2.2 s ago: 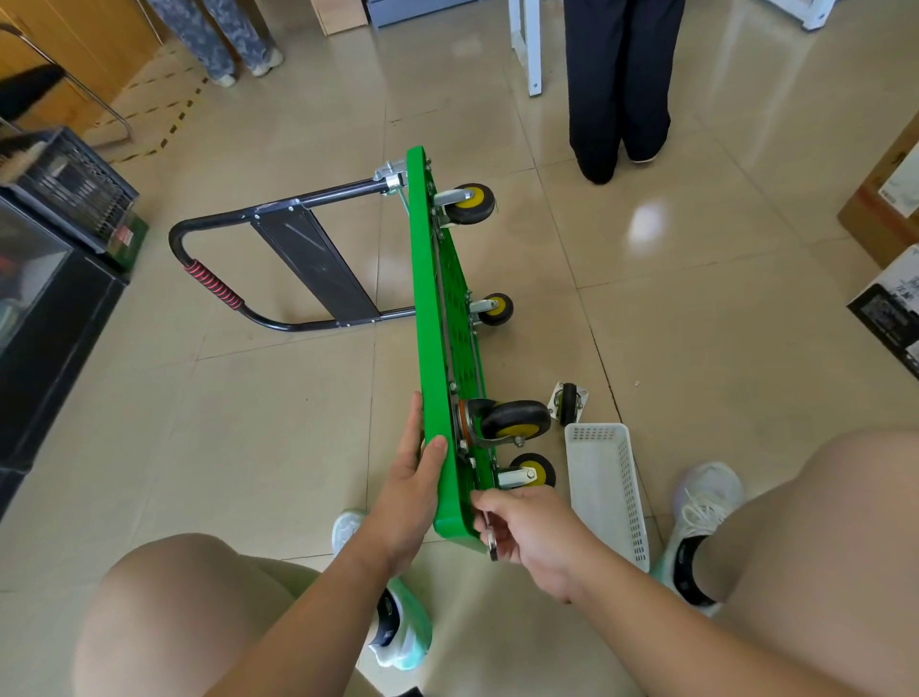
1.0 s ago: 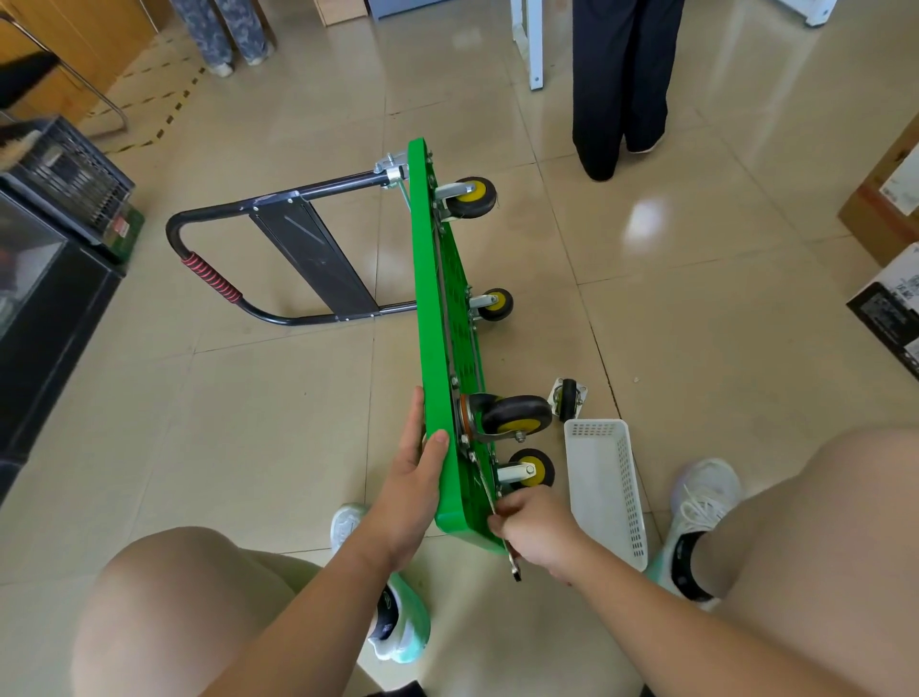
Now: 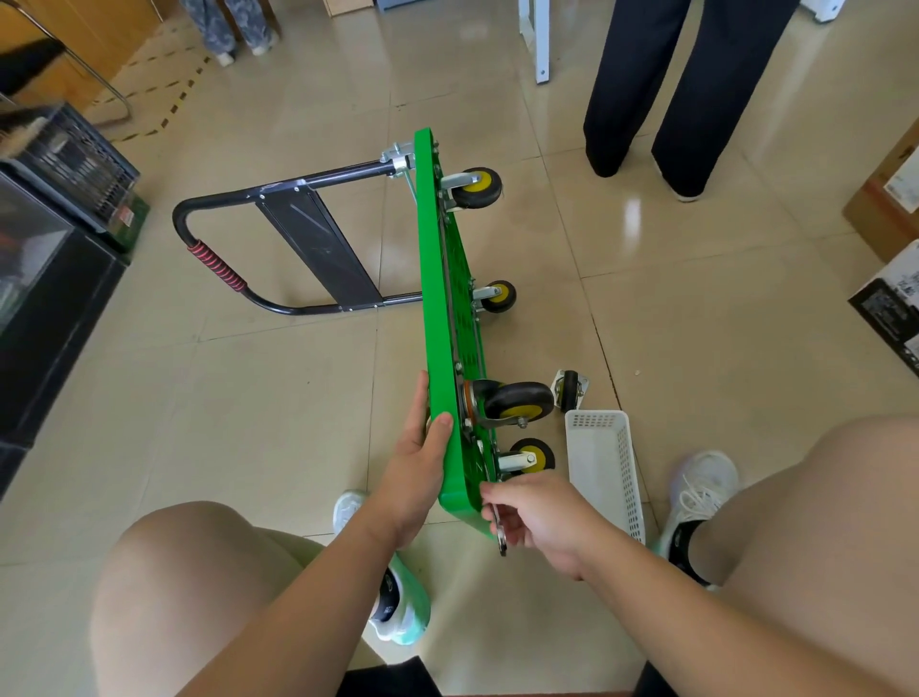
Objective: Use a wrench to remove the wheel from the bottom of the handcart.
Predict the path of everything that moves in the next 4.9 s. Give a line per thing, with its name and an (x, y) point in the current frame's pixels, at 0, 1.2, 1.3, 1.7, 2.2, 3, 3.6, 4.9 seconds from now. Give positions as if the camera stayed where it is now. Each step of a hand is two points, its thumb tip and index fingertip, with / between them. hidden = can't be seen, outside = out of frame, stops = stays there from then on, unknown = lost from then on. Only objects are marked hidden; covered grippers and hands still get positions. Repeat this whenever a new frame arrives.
silver open-ended wrench: (492, 507) (509, 500) (514, 506) (496, 513) (486, 503) (511, 512) (489, 505) (497, 516)
right hand: (478, 490)/(477, 506) (500, 502)/(492, 500) (506, 507)/(501, 513) (481, 509)/(487, 529) (473, 493)/(479, 507) (501, 511)/(493, 510) (477, 491)/(472, 515) (489, 506)/(478, 510)

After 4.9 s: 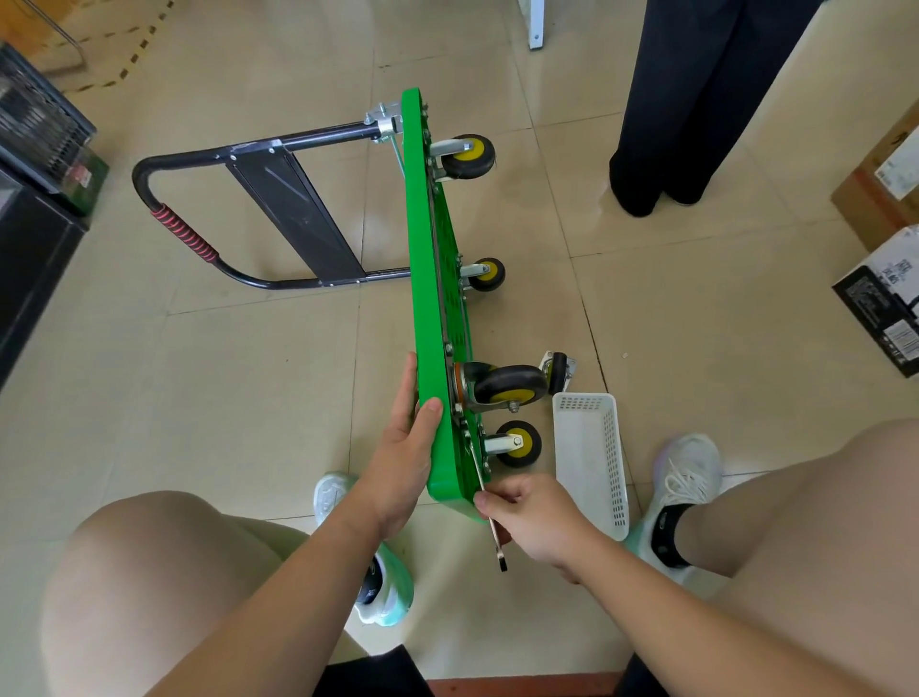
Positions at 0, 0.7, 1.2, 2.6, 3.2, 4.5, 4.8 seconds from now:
silver open-ended wrench: (487, 503) (489, 473) (490, 505) (497, 493) (483, 503) (486, 492) (501, 488)
right hand: (478, 493)/(467, 497) (487, 480)/(478, 467) (481, 501)/(474, 501) (491, 498)/(482, 491) (468, 496)/(466, 504) (475, 489)/(469, 484) (497, 492)/(489, 490)

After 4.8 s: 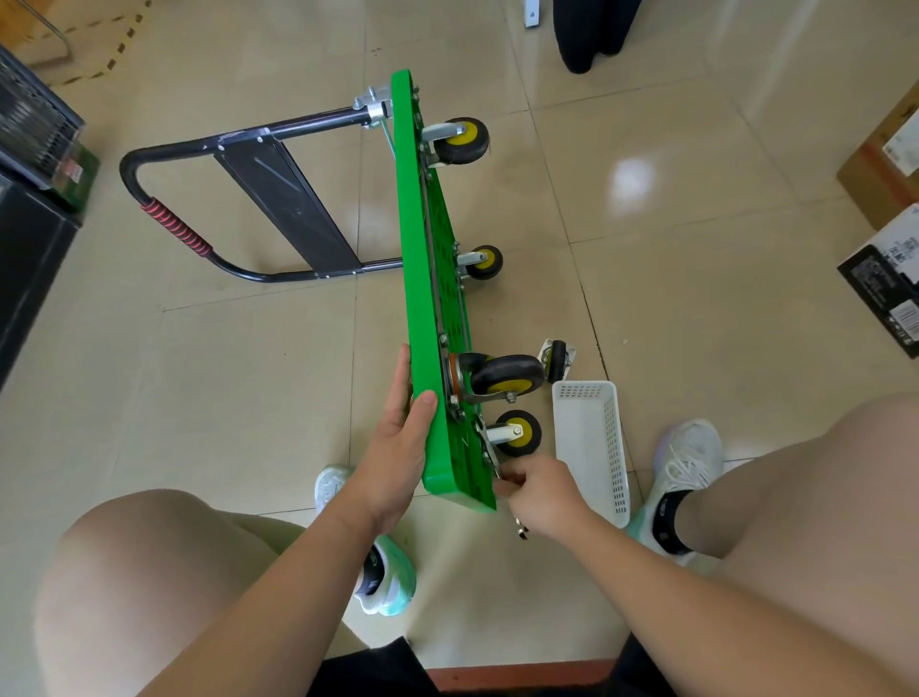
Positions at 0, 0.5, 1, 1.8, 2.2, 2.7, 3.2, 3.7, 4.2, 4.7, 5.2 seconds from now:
silver open-ended wrench: (500, 479) (474, 487) (469, 466) (486, 455) (491, 502) (481, 482) (474, 480) (481, 493) (510, 480) (479, 498) (478, 479)
right hand: (496, 483)/(488, 481) (459, 487)/(462, 507) (454, 455)/(457, 472) (490, 475)/(480, 467) (474, 494)/(477, 509) (464, 472)/(474, 500) (458, 472)/(463, 490) (468, 490)/(470, 496) (504, 485)/(496, 479) (468, 495)/(467, 500) (470, 482)/(465, 477)

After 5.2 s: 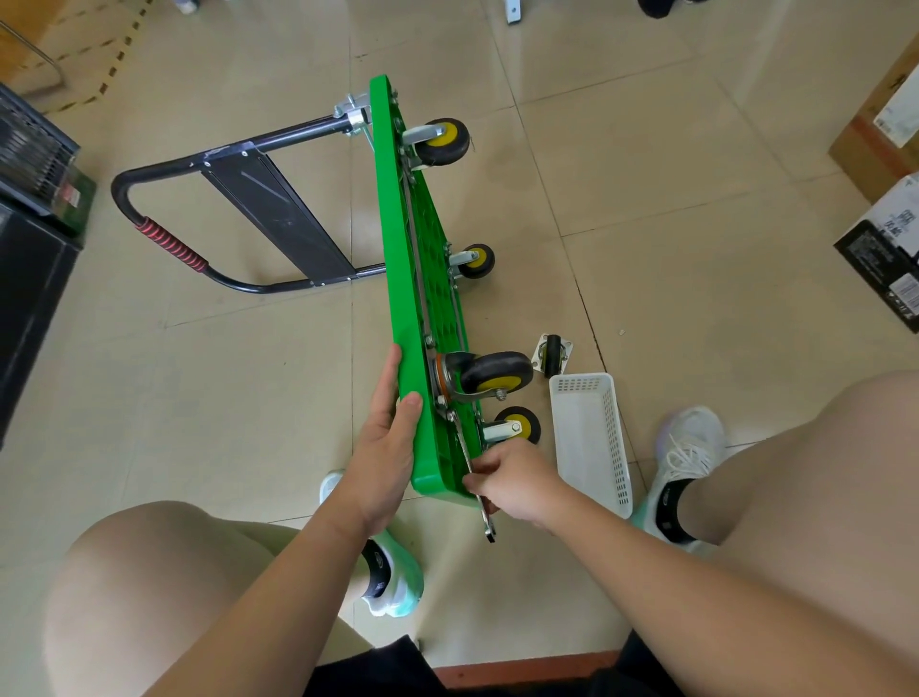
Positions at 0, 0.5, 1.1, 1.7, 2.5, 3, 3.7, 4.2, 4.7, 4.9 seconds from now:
silver open-ended wrench: (472, 477) (491, 472) (497, 401) (479, 329) (472, 313) (479, 262) (429, 273) (422, 278) stops
left hand: (418, 394)/(402, 343) (417, 394)/(399, 345) (420, 384)/(415, 319) (430, 383)/(415, 305) (432, 382)/(414, 299) (431, 380)/(412, 299) (425, 380)/(410, 298) (424, 378)/(410, 296) (426, 375)/(403, 295) (422, 375)/(394, 294)
right hand: (464, 481)/(460, 476) (490, 482)/(480, 475) (481, 408)/(489, 413) (470, 338)/(475, 339) (475, 316)/(457, 308) (456, 271)/(461, 262) (415, 235)/(418, 270) (407, 248)/(401, 272) (403, 247)/(401, 256) (402, 240)/(401, 251)

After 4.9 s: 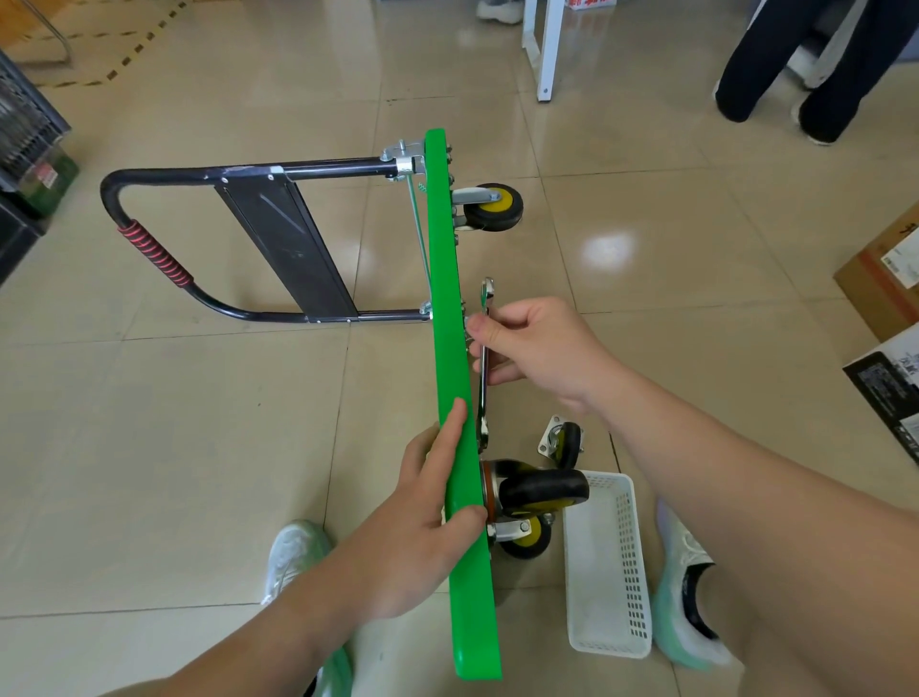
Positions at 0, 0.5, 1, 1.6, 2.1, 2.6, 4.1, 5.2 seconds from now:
silver open-ended wrench: (484, 365) (481, 366) (483, 367) (491, 381) (531, 347) (488, 357) (493, 366) (524, 354)
left hand: (482, 504)/(459, 393) (469, 483)/(464, 396) (467, 457)/(464, 391) (466, 449)/(463, 385) stops
right hand: (467, 321)/(463, 334) (462, 326)/(459, 337) (464, 331)/(463, 349) (471, 357)/(463, 360) (523, 312)/(517, 318) (475, 322)/(472, 336) (479, 328)/(478, 339) (518, 323)/(513, 323)

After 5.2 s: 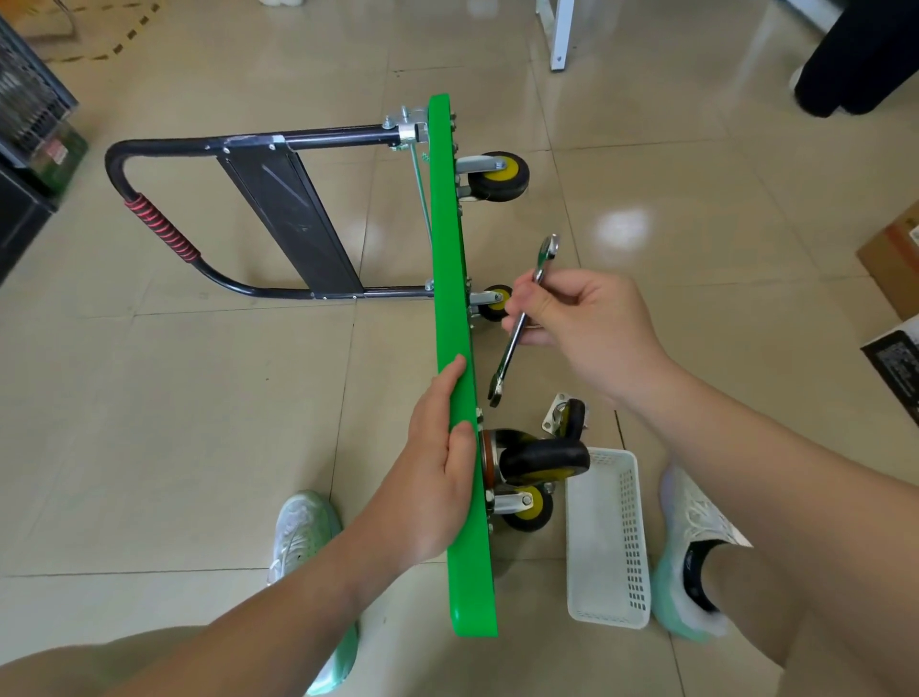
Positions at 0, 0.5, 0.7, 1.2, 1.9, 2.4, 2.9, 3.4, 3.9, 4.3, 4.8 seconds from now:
silver open-ended wrench: (521, 320) (484, 340) (481, 339) (494, 368) (498, 331) (483, 337) (499, 375) (504, 325) (483, 336) (496, 368) (509, 314)
right hand: (516, 289)/(511, 288) (470, 302)/(465, 313) (466, 305)/(461, 317) (477, 375)/(471, 357) (488, 291)/(484, 302) (469, 304)/(463, 312) (482, 386)/(477, 366) (499, 291)/(494, 290) (468, 306)/(470, 301) (481, 383)/(476, 357) (502, 281)/(499, 276)

